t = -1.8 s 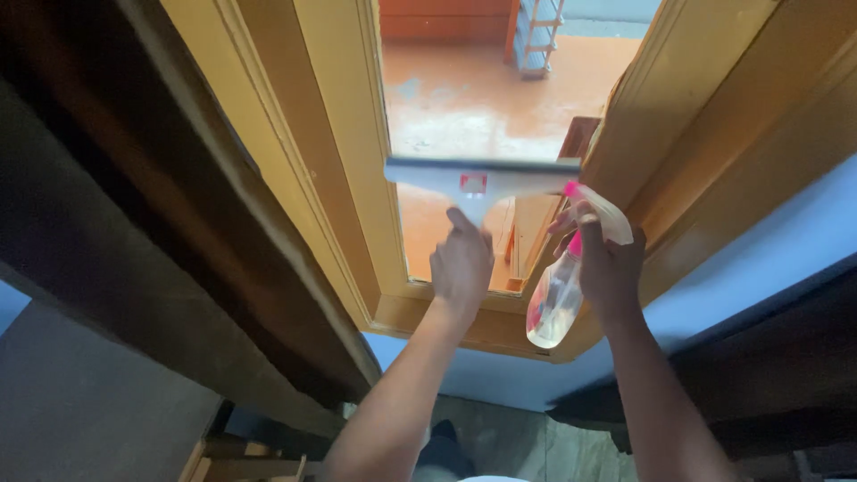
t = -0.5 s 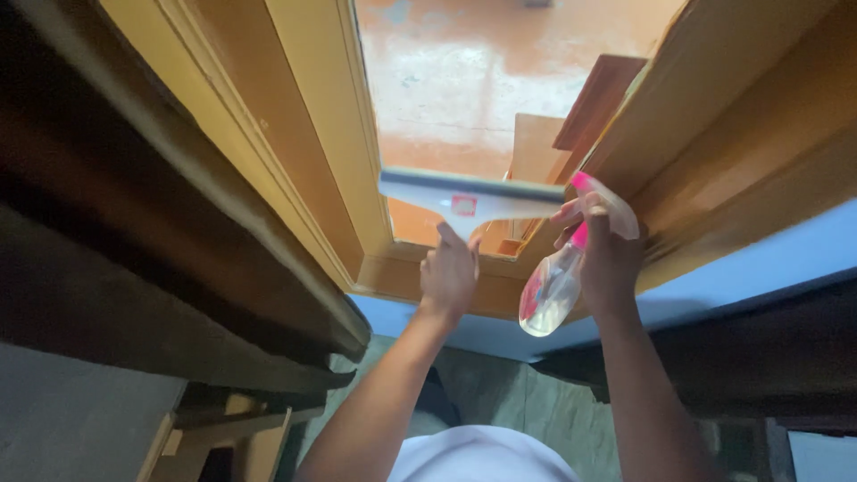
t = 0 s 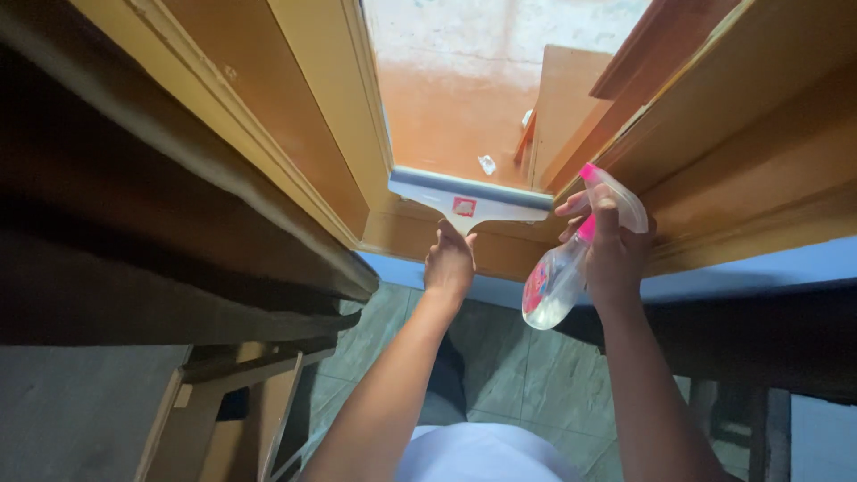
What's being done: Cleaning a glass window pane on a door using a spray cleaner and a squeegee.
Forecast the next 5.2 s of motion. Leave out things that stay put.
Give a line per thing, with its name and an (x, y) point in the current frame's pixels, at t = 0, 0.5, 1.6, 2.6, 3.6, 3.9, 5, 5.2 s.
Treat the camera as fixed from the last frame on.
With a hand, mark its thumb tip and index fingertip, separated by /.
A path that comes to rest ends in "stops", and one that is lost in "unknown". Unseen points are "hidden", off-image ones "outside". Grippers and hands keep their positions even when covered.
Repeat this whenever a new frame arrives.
white squeegee: (463, 206) (464, 183) hidden hidden hidden hidden hidden hidden
left hand: (475, 236)/(445, 230) (477, 221)/(448, 210) unknown
right hand: (603, 188)/(576, 195) (599, 187)/(584, 176) unknown

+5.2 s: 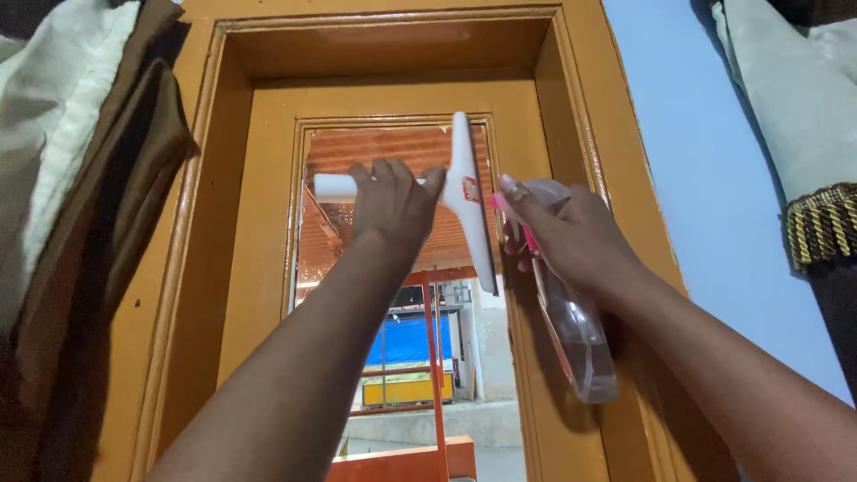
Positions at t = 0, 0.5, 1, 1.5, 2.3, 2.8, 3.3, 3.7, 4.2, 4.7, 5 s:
white squeegee: (465, 190) (390, 190) (339, 222) (384, 285) (439, 231) (456, 209) (447, 183) (416, 179) (378, 176) (338, 182) (352, 202)
clear spray bottle with pink nozzle: (569, 315) (558, 334) (554, 380) (573, 446) (580, 364) (543, 310) (545, 305) (553, 330) (552, 337) (559, 353) (569, 365)
left hand: (418, 201)/(423, 174) (337, 226)/(343, 190) (302, 272)/(289, 240) (359, 349)/(342, 325) (390, 257)/(394, 207) (419, 212)/(416, 179) (394, 212)/(399, 169) (374, 244)/(368, 176) (314, 207)/(325, 175) (302, 240)/(283, 190) (323, 250)/(306, 232)
right hand: (503, 183)/(511, 240) (490, 203)/(506, 261) (477, 242)/(496, 298) (490, 298)/(495, 333) (513, 230)/(522, 278) (463, 195)/(482, 231) (466, 180)/(489, 233) (470, 209)/(498, 256) (465, 215)/(512, 266) (471, 230)/(510, 281) (476, 239)/(505, 287)

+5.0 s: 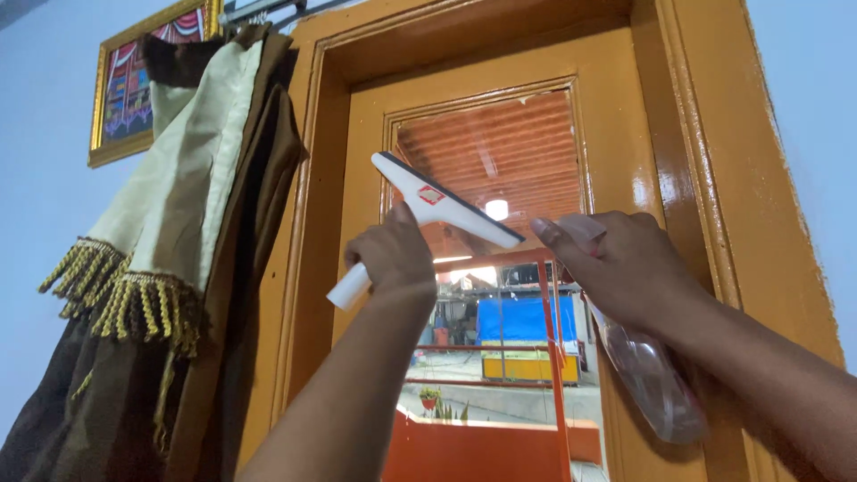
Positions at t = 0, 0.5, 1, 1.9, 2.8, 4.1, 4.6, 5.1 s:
white squeegee: (428, 197) (452, 273) (465, 344) (451, 181) (471, 322) (460, 205) (472, 356) (474, 354)
clear spray bottle with pink nozzle: (640, 359) (664, 412) (704, 478) (613, 346) (670, 422) (630, 379) (666, 469) outside
left hand: (406, 242)/(391, 226) (463, 351)/(425, 314) (481, 410)/(448, 394) (462, 212)/(447, 214) (479, 384)/(453, 377) (473, 260)/(445, 244) (461, 423)/(445, 414) (471, 424)/(449, 396)
right hand: (536, 230)/(574, 276) (563, 258)/(594, 310) (583, 291)/(623, 356) (519, 214)/(554, 262) (555, 274)/(590, 323) (538, 234)/(570, 289) (563, 310)/(595, 362) (572, 338)/(584, 375)

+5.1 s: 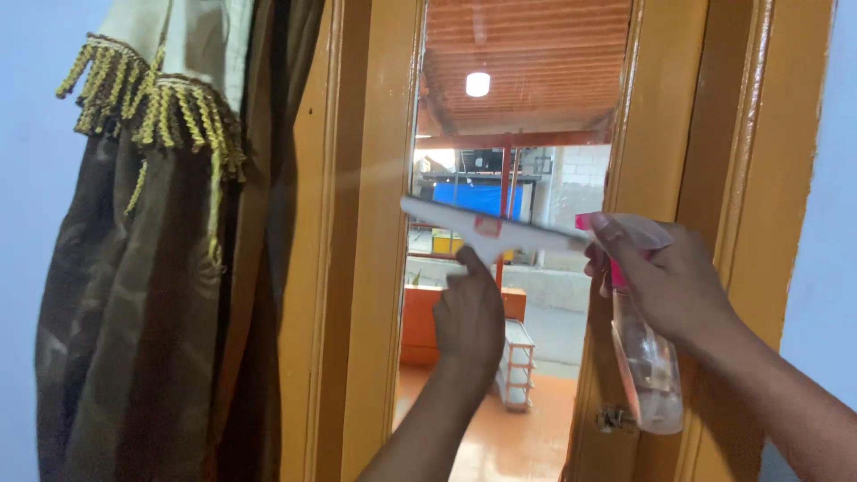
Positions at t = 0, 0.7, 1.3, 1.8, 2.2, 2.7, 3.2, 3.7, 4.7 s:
white squeegee: (487, 229) (487, 212) (485, 317) (497, 216) (484, 307) (477, 391) (476, 341) outside outside
clear spray bottle with pink nozzle: (643, 348) (633, 383) (632, 437) (627, 428) (622, 451) outside outside outside outside
left hand: (477, 284)/(461, 261) (485, 268)/(463, 251) (485, 382)/(467, 354) (499, 266)/(484, 253) (487, 356)/(475, 352) (476, 451)/(463, 438) (474, 400)/(463, 390) outside outside
right hand: (596, 221)/(589, 253) (591, 258)/(577, 282) (591, 315)/(571, 328) (596, 303)/(576, 324) (603, 323)/(578, 342) (602, 399)/(582, 408) (605, 422)/(583, 448) outside outside

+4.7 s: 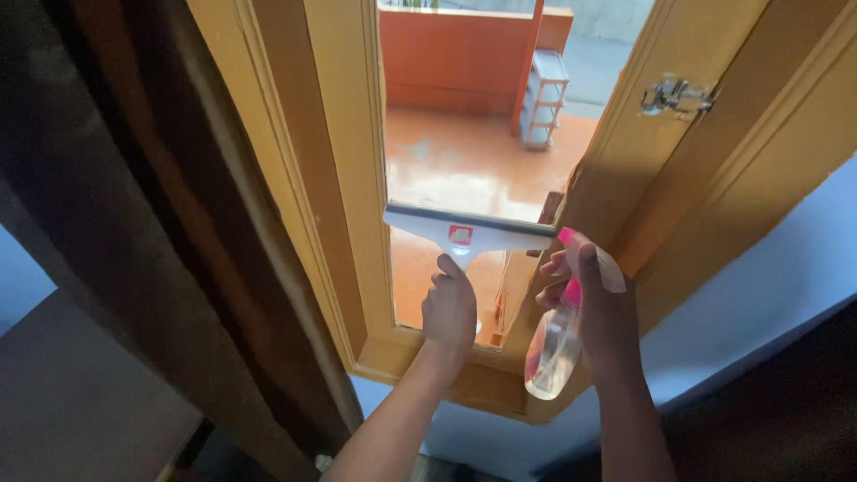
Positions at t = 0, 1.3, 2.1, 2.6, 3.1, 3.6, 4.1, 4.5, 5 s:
white squeegee: (459, 237) (437, 266) (410, 383) (401, 379) (446, 324) (487, 338) (522, 311) (520, 217) outside
clear spray bottle with pink nozzle: (556, 337) (522, 376) (497, 401) (497, 413) (488, 439) (500, 469) (517, 407) (488, 340) (504, 262)
left hand: (454, 284)/(445, 273) (446, 302)/(426, 300) (403, 412)/(396, 407) (410, 424)/(382, 398) (462, 371)/(451, 359) (473, 381)/(486, 362) (513, 420)/(465, 340) (507, 352)/(457, 280) (536, 242)/(467, 159)
right hand: (592, 246)/(560, 245) (547, 302)/(525, 301) (514, 336)/(499, 345) (511, 349)/(496, 353) (531, 364)/(498, 340) (546, 375)/(504, 335) (544, 351)/(512, 294) (479, 274)/(470, 225) (556, 189)/(576, 25)

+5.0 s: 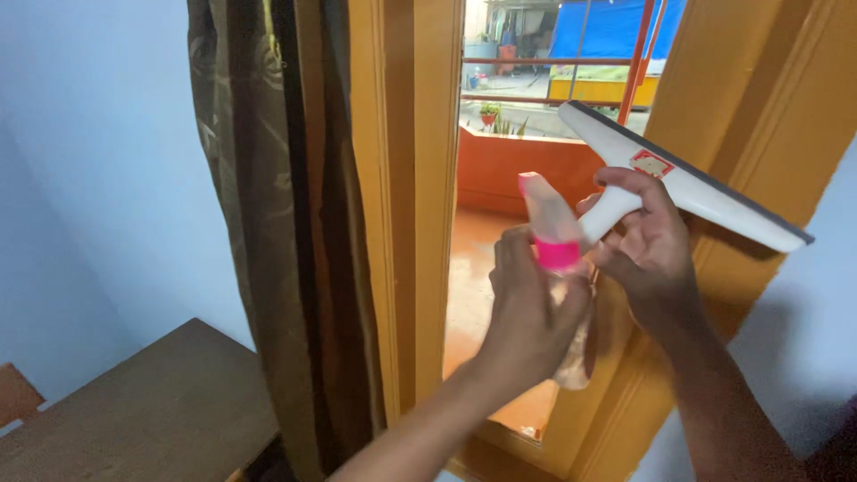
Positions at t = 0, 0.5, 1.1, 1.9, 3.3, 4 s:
white squeegee: (648, 167) (636, 158) (686, 17) outside outside outside
clear spray bottle with pink nozzle: (565, 288) (518, 197) (552, 86) outside outside outside
left hand: (584, 278)/(548, 232) (547, 142)/(518, 121) outside outside outside outside
right hand: (591, 245)/(604, 176) (638, 196)/(644, 132) (705, 57)/(761, 6) outside outside outside

